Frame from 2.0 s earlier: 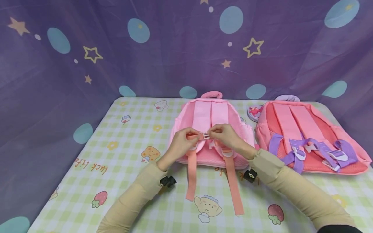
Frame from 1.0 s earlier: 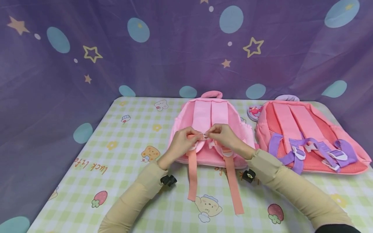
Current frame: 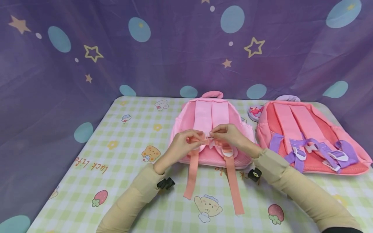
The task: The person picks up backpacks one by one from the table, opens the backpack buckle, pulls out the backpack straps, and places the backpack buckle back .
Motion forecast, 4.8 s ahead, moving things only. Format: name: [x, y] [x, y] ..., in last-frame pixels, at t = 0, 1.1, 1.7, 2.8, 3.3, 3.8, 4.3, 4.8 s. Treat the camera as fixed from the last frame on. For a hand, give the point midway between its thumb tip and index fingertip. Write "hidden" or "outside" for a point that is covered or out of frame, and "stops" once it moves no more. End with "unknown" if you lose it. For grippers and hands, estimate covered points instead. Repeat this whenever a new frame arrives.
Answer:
small pale pink plastic buckle: [210, 137] [210, 136] [210, 135] [212, 135] [211, 136] [211, 137] [212, 139] [214, 143]
peach chest strap of the light pink backpack: [202, 138] [203, 138] [205, 141] [210, 141] stops
left hand: [199, 142] [201, 136] [202, 141] [202, 139] [202, 133] [202, 135] [203, 137] [202, 138]
right hand: [206, 134] [208, 134] [208, 133] [210, 134] [210, 135] [209, 137] [210, 139] [213, 142]

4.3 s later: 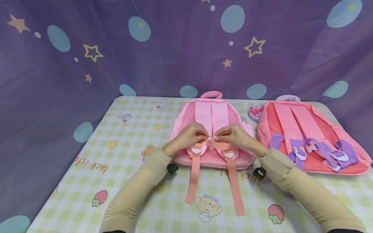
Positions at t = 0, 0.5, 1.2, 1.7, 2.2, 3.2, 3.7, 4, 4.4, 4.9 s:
small pale pink plastic buckle: [212, 139] [214, 143] [216, 144] [216, 145] [219, 146] [223, 149] [223, 149] [223, 150] stops
left hand: [203, 137] [202, 137] [207, 143] [206, 141] [206, 142] [212, 146] [210, 144] [208, 143] stops
right hand: [210, 138] [213, 142] [215, 142] [215, 143] [218, 145] [222, 147] [222, 148] [223, 148] stops

